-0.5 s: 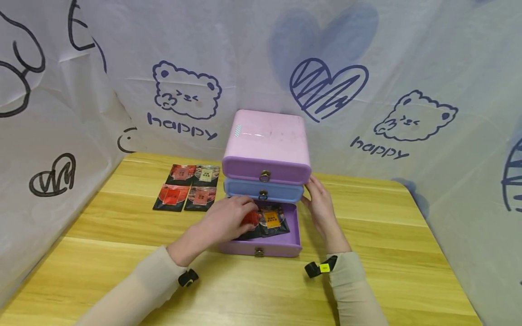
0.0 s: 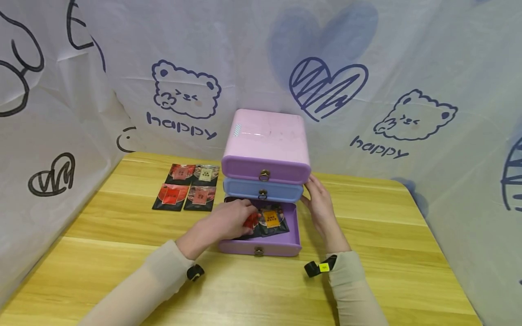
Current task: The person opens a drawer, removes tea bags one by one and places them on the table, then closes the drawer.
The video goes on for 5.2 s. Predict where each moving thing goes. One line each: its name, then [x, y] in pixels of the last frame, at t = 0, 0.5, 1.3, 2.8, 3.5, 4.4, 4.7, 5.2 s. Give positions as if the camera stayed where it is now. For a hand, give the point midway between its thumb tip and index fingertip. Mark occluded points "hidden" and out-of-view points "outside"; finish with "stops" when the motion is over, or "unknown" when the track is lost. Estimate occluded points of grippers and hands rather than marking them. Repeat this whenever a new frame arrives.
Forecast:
red and black tea bag: [250, 222] [252, 221] [252, 219] [250, 212] [242, 208] [206, 204] [189, 207] [172, 210]
left hand: [254, 220] [252, 224] [248, 224] [246, 209] [236, 206] [201, 204] [190, 206] [174, 211]

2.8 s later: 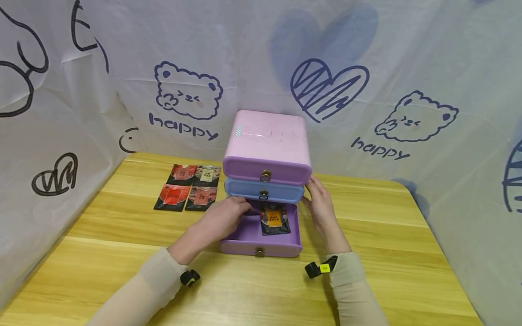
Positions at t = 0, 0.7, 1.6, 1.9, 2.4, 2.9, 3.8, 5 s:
red and black tea bag: [251, 212] [243, 208] [208, 204] [191, 207] [174, 210] [170, 217] [165, 225] [166, 228]
left hand: [247, 209] [237, 207] [202, 204] [191, 206] [175, 211] [169, 215] [160, 222] [171, 230]

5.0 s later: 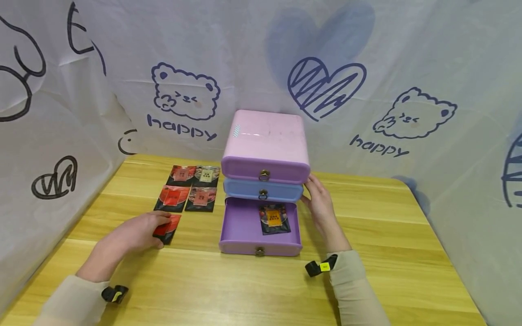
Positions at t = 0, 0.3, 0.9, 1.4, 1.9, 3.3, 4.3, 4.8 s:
left hand: [171, 230] [171, 230] [181, 222] [192, 212] [208, 209] [257, 215] [275, 224] [275, 223]

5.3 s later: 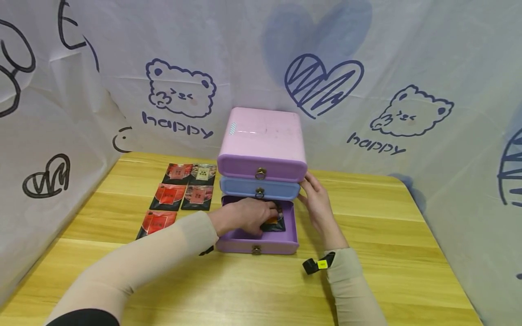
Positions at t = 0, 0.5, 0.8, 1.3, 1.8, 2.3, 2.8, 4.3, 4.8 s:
dark tea bag with orange label: [274, 220] [273, 219] [274, 217] [271, 215] [269, 216] [261, 213] [245, 208] [199, 214] [198, 220]
left hand: [269, 222] [269, 219] [271, 216] [269, 213] [265, 211] [259, 210] [245, 206] [195, 212] [193, 217]

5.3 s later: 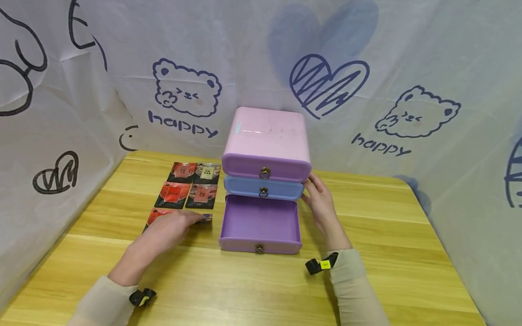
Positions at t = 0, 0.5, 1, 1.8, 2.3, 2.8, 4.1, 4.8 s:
left hand: [199, 218] [201, 226] [203, 227] [202, 226] [218, 218] [245, 234] [264, 254] [262, 254]

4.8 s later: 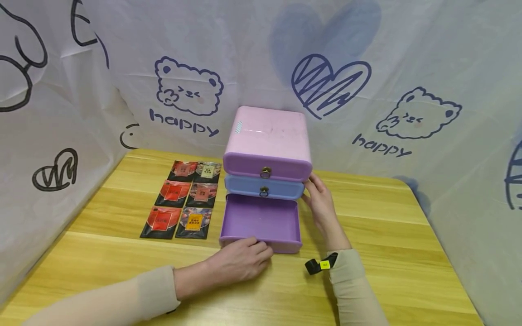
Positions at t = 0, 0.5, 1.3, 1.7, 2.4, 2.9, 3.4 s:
purple plastic drawer: [261, 225] [260, 224] [258, 218] [259, 213] [261, 208] [262, 206] [262, 203]
left hand: [262, 253] [262, 252] [260, 236] [260, 228] [260, 216] [261, 210] [261, 208]

